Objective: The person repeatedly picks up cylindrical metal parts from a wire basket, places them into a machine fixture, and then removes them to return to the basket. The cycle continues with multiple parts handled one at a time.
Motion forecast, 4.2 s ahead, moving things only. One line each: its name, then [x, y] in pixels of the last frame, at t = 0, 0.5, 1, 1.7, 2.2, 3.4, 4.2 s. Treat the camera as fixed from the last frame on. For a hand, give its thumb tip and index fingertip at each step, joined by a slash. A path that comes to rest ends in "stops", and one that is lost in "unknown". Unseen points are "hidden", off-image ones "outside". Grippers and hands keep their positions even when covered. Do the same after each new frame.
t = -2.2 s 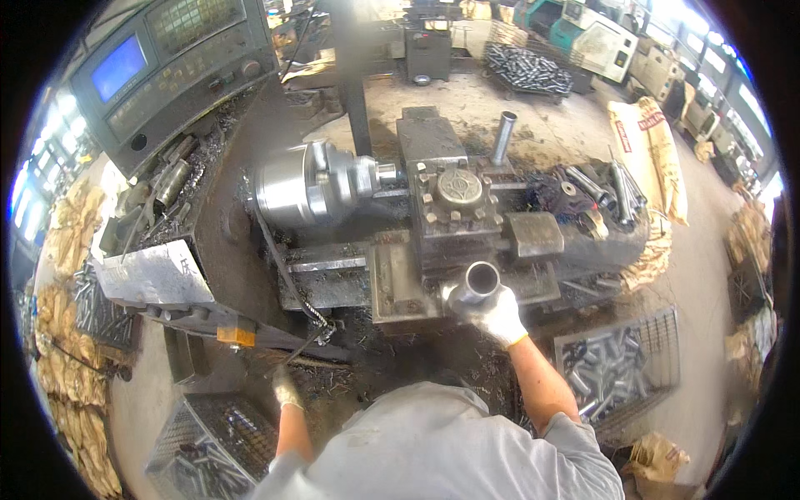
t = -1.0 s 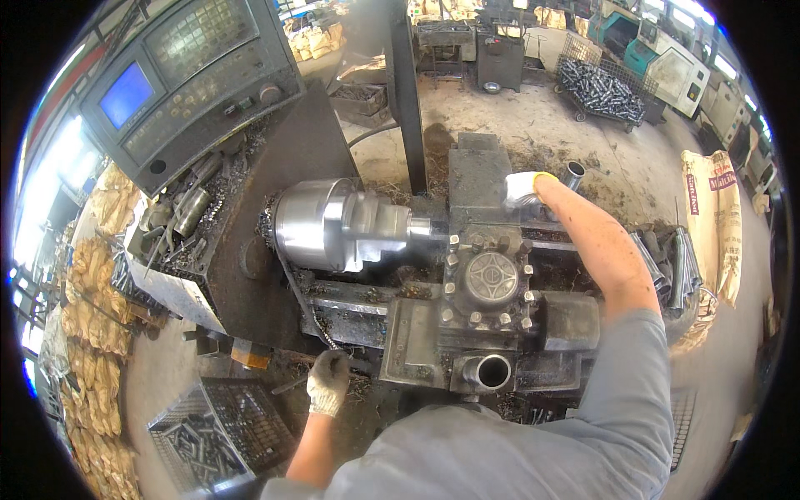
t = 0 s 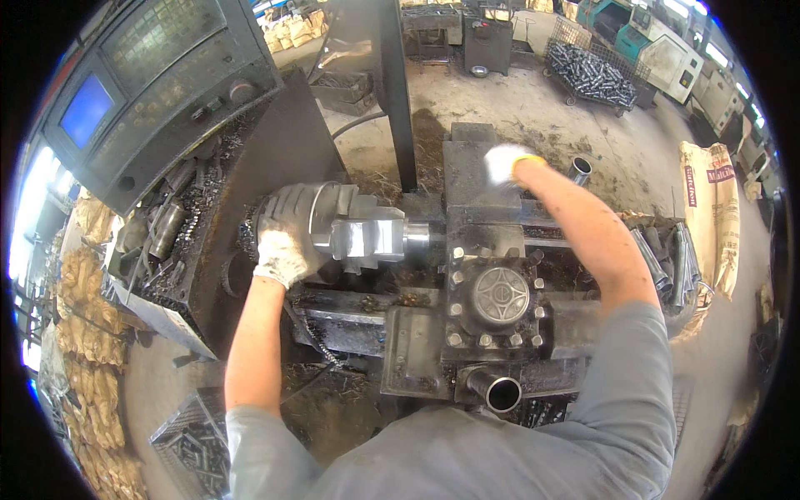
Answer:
flared steel tube: [492, 387] [492, 387] [492, 387] [492, 387] [492, 387] [382, 220] [385, 225]
flared steel tube: [416, 234] [420, 233] [434, 215] [426, 372] hidden hidden hidden
steel half sleeve: hidden hidden hidden [397, 382] [372, 385] hidden hidden
left hand: [321, 237]/[317, 187] [319, 222]/[303, 180] [330, 221]/[304, 184] [385, 356]/[401, 356] [353, 349]/[391, 365] [408, 325]/[402, 305] [246, 382]/[255, 382]
right hand: [487, 189]/[493, 187] [433, 252]/[438, 240] [490, 220]/[491, 196] [428, 416]/[440, 394] [547, 425]/[570, 404] [436, 239]/[427, 193] [421, 238]/[407, 205]

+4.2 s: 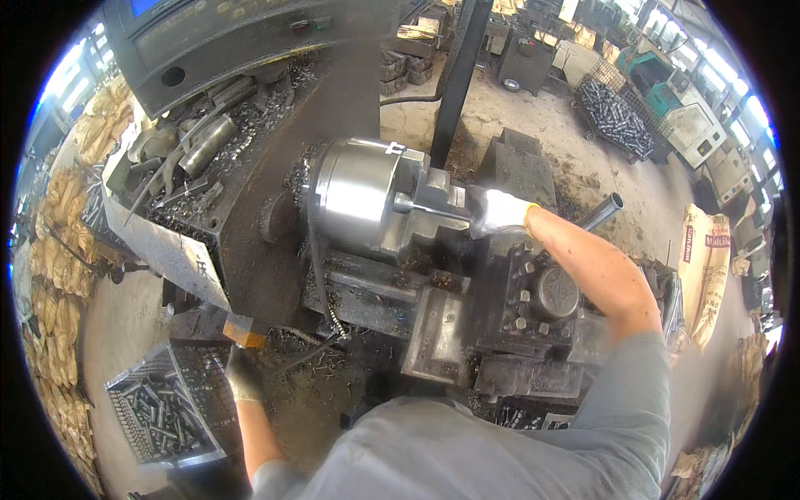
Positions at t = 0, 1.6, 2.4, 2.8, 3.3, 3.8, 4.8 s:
flared steel tube: hidden hidden hidden hidden [195, 396] [182, 390] [149, 443]
flared steel tube: hidden hidden hidden hidden [208, 388] [197, 387] [160, 446]
left hand: [234, 344]/[244, 346] outside outside [198, 473]/[188, 471] [164, 444]/[161, 435] [167, 447]/[163, 437] [179, 454]/[163, 437]
right hand: [476, 232]/[464, 196] [319, 469]/[314, 461] outside/[271, 495] [195, 415]/[194, 406] [196, 391]/[198, 388] [184, 384]/[189, 383] [161, 450]/[158, 447]

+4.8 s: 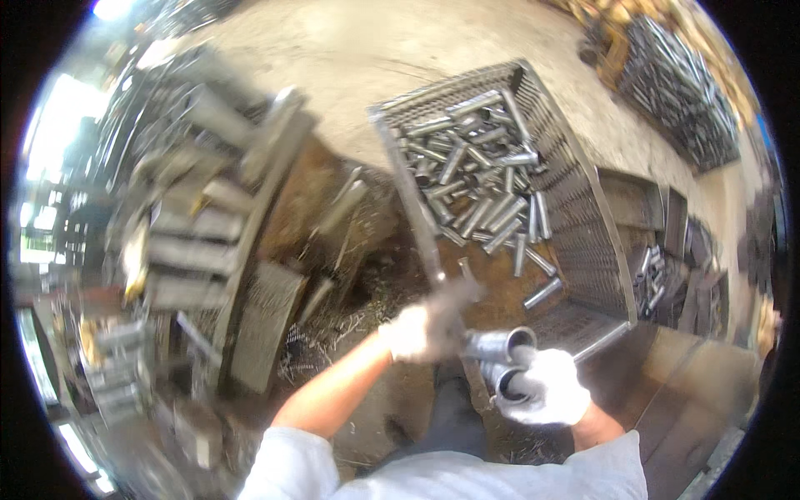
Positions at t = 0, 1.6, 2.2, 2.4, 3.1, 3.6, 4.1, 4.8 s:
flared steel tube: [500, 345] [189, 490] stops
flared steel tube: [502, 380] outside outside outside outside outside outside outside
flared steel tube: hidden [145, 457] [154, 415] [156, 417] outside outside outside outside
steel half sleeve: hidden hidden hidden hidden outside outside [225, 491] [225, 491]
left hand: [450, 337]/[471, 286] [203, 484]/[181, 477] [156, 468]/[141, 468] [154, 467]/[139, 467] outside/[188, 497] [223, 491]/[232, 481] [228, 497]/[236, 484] outside
right hand: [501, 394]/[504, 385] [130, 452]/[125, 444] [160, 420]/[165, 416] [163, 417]/[162, 411] outside outside/[261, 493] outside/[259, 495] [266, 469]/[255, 454]

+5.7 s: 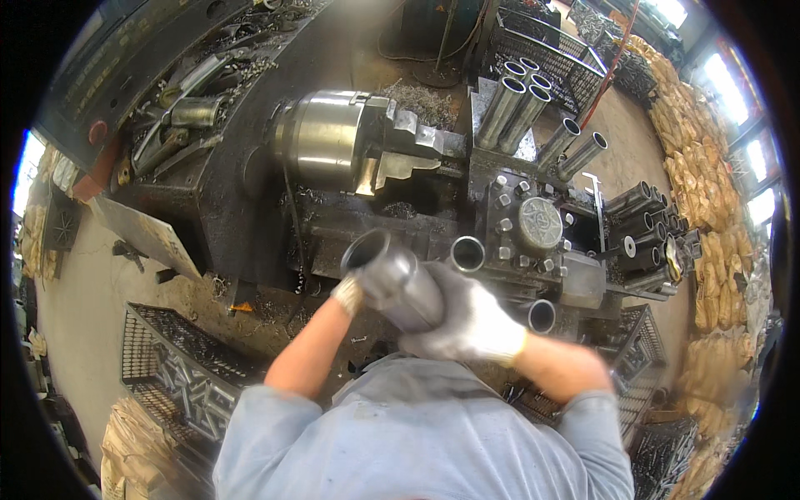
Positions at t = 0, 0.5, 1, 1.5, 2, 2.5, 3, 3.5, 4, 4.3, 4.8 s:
flared steel tube: [390, 278] [456, 157] [459, 163] [449, 159] [449, 159] [449, 159] [449, 159] hidden hidden hidden hidden
flared steel tube: [535, 316] [535, 316] [535, 316] [535, 316] [535, 316] [521, 319] [375, 429] outside outside outside outside
left hand: [378, 232]/[410, 229] [324, 307]/[323, 303] [221, 317]/[234, 320] [210, 311]/[205, 310] [156, 94]/[138, 69] [382, 394]/[374, 385] [355, 477]/[344, 470] outside outside outside unknown
right hand: [413, 340]/[411, 276] [484, 178]/[479, 156] [487, 184]/[495, 181] [563, 176]/[565, 154] [581, 326]/[585, 312] [524, 334]/[537, 297] [383, 418]/[384, 405] outside outside unknown

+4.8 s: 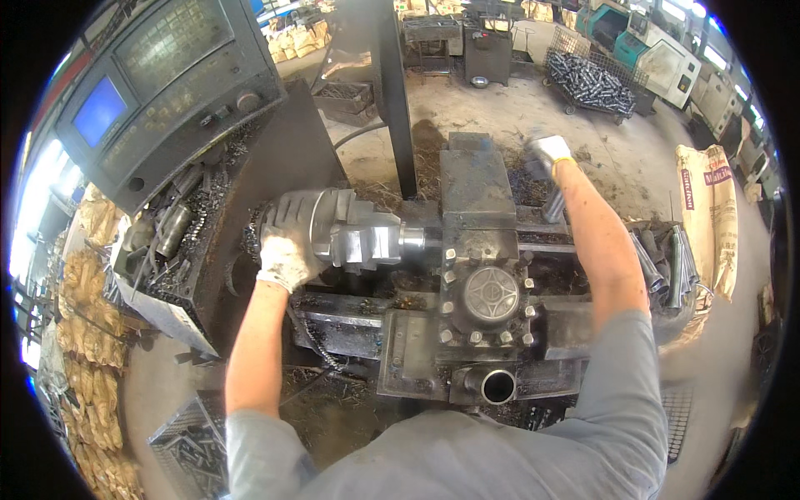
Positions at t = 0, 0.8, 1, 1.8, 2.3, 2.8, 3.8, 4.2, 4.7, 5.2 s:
flared steel tube: [411, 236] [416, 237] [457, 213] [384, 392] [534, 448] hidden hidden hidden hidden hidden
flared steel tube: [489, 385] [489, 385] [489, 385] [489, 385] [489, 385] [466, 399] [407, 329] [434, 230] [429, 230] [410, 241]
steel half sleeve: hidden hidden hidden hidden [372, 385] [370, 408] hidden hidden hidden hidden
left hand: [325, 247]/[314, 197] [317, 223]/[299, 187] [315, 223]/[299, 188] [413, 363]/[415, 348] [348, 348]/[373, 356] [363, 377]/[386, 380] [418, 324]/[424, 326] [351, 354]/[352, 346] [240, 388]/[253, 393] [247, 386]/[250, 386]
right hand: [527, 170]/[536, 166] [430, 259]/[435, 254] [496, 227]/[494, 199] [403, 407]/[403, 388] [534, 475]/[550, 456] [457, 394]/[468, 368] [408, 404]/[415, 318] [473, 234]/[465, 211] [453, 257]/[460, 237] [465, 255]/[462, 230]

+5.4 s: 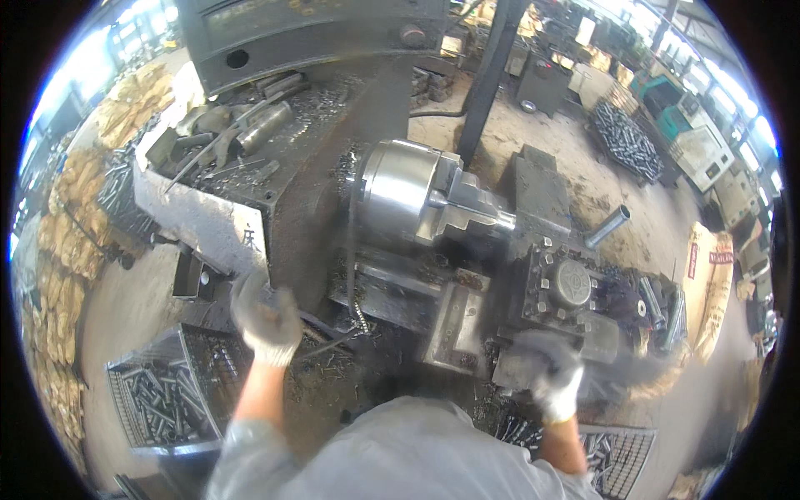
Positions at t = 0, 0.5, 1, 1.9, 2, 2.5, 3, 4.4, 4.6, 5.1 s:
left hand: [275, 289]/[259, 271] [388, 79]/[365, 37] outside outside outside outside outside outside unknown
right hand: [529, 353]/[524, 337] [478, 394]/[477, 380] [364, 437]/[354, 430] outside outside unknown

